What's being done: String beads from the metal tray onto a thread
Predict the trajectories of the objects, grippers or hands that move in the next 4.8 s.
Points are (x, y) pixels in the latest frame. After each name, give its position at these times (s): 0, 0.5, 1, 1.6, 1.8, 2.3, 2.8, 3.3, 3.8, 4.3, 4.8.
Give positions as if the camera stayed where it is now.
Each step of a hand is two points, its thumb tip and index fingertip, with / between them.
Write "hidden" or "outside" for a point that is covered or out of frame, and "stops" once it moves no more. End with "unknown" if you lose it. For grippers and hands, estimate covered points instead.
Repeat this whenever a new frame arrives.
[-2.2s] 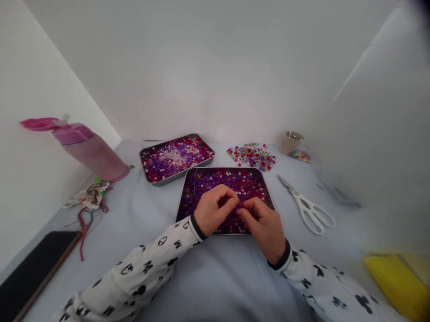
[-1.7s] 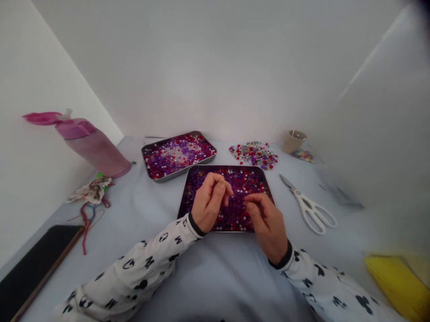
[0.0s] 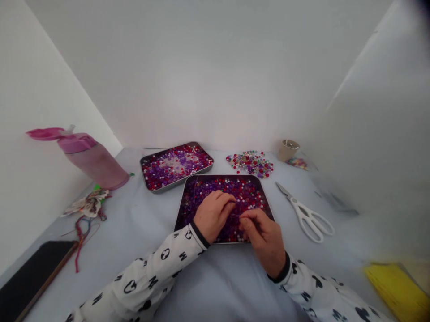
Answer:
thin clear beading thread: (240, 217) (241, 214) (243, 215) (243, 214) (244, 214) (243, 214) (243, 214) (243, 214) (244, 213) (242, 212) (239, 206)
small purple bead: hidden (235, 204) (236, 205) (239, 206) (238, 206) (239, 206) (238, 205) (240, 208) (237, 205) (241, 211) hidden
left hand: (233, 205)/(236, 204) (237, 203)/(237, 200) (238, 205)/(238, 202) (240, 208)/(238, 204) (240, 208)/(238, 203) (239, 207)/(239, 203) (238, 206)/(239, 203) (240, 210)/(241, 206) (238, 206)/(242, 204) (241, 211)/(240, 208) (231, 199)/(230, 204)
right hand: (244, 219)/(240, 221) (245, 219)/(242, 222) (248, 219)/(247, 224) (247, 219)/(246, 224) (248, 220)/(247, 224) (247, 219)/(247, 225) (247, 220)/(247, 226) (247, 219)/(246, 225) (249, 219)/(247, 223) (245, 217)/(243, 220) (250, 215)/(248, 215)

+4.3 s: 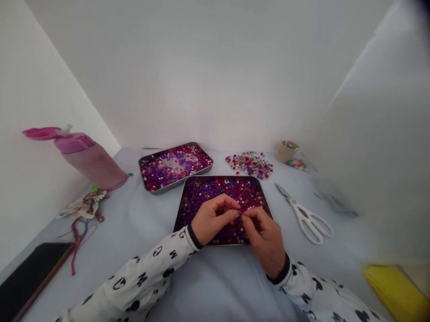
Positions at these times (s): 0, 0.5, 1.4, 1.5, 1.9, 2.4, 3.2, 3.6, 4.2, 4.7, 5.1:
small dark red bead: hidden hidden hidden hidden hidden (240, 217) (235, 208) (235, 208) (237, 210) stops
left hand: (240, 212)/(240, 209) (230, 199)/(230, 205) (238, 223)/(234, 222) (236, 230)/(233, 225) (236, 228)/(235, 226) (240, 221)/(240, 216) (237, 209)/(237, 209) (237, 208)/(238, 207) (237, 209)/(239, 213) (238, 209)/(236, 213) (238, 210)/(235, 214)

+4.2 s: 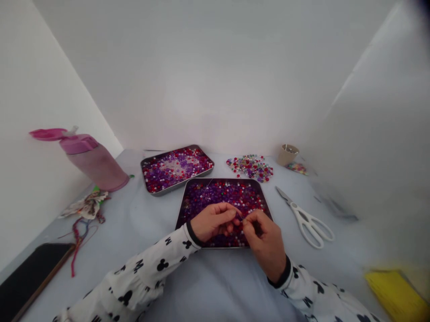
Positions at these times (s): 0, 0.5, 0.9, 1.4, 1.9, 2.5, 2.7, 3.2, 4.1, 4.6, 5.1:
thin clear beading thread: (243, 220) (241, 222) (242, 223) (242, 221) (243, 220) (239, 215) (238, 216) (238, 212) (241, 217) stops
left hand: (239, 212)/(240, 216) (239, 212)/(237, 217) (239, 213)/(236, 218) (239, 212)/(240, 213) (240, 215)/(241, 213) (240, 212)/(237, 213) (239, 210)/(235, 214) (235, 206)/(231, 211) (233, 201)/(235, 207) (238, 208)/(239, 212) (241, 217)/(238, 218)
right hand: (247, 224)/(246, 231) (246, 225)/(246, 232) (247, 226)/(247, 232) (247, 226)/(247, 233) (248, 226)/(247, 232) (244, 222)/(242, 225) (243, 222)/(243, 224) (247, 221)/(243, 220) (246, 221)/(243, 224) (245, 222)/(242, 227) (243, 223)/(242, 232)

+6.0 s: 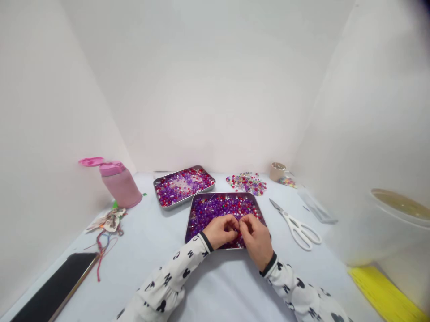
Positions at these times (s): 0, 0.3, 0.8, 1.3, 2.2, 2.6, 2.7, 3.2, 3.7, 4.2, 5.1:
small purple bead: (237, 231) (237, 224) (235, 219) (235, 220) (233, 216) (236, 219) (237, 219) (235, 220) (233, 219) (234, 220) hidden
left hand: (237, 235)/(238, 230) (242, 226)/(238, 228) (237, 221)/(233, 218) (236, 219)/(236, 220) (235, 217)/(237, 217) (237, 220)/(235, 218) (238, 221)/(236, 219) (237, 221)/(236, 219) (236, 217)/(237, 220) (237, 218)/(236, 220) (234, 213)/(230, 219)

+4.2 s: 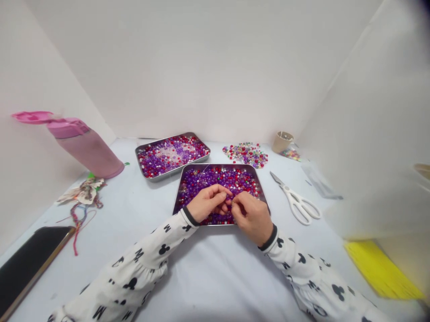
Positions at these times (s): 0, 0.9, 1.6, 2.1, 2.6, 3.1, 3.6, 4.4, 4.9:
thin clear beading thread: (232, 201) (232, 191) (224, 193) (214, 195) (224, 189) (242, 192) stops
left hand: (231, 194)/(230, 195) (228, 188)/(223, 194) (207, 204)/(207, 201) (186, 205)/(184, 210) (197, 188)/(203, 185) (239, 210)/(242, 202) (208, 181)/(214, 184) (216, 185)/(225, 183) (235, 188)/(236, 186)
right hand: (237, 203)/(234, 209) (241, 199)/(238, 196) (244, 194)/(242, 195) (243, 196)/(243, 200) (242, 196)/(240, 198) (246, 195)/(244, 196) stops

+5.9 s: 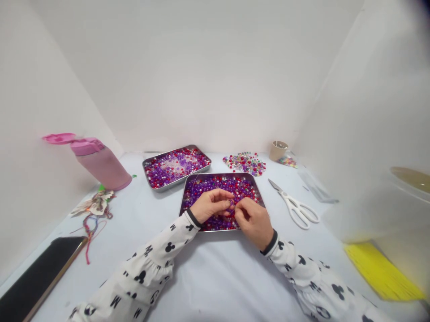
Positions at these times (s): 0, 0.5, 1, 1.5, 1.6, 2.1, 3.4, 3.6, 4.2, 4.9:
thin clear beading thread: (234, 207) (236, 206) (236, 207) (236, 206) (236, 205) (232, 204) (228, 197) (229, 205) (240, 199) (238, 199)
left hand: (233, 205)/(232, 199) (232, 202)/(233, 201) (232, 201)/(235, 201) (232, 202)/(235, 202) (232, 202)/(235, 203) (233, 202)/(229, 201) (222, 192)/(223, 199) (223, 192)/(226, 195) (227, 195)/(229, 194) (231, 198)/(231, 194)
right hand: (240, 210)/(238, 217) (241, 210)/(239, 217) (239, 211)/(239, 218) (241, 210)/(239, 216) (240, 210)/(239, 216) (237, 208)/(236, 213) (238, 207)/(233, 202) (235, 211)/(231, 212) (244, 201)/(241, 206) (242, 202)/(239, 205)

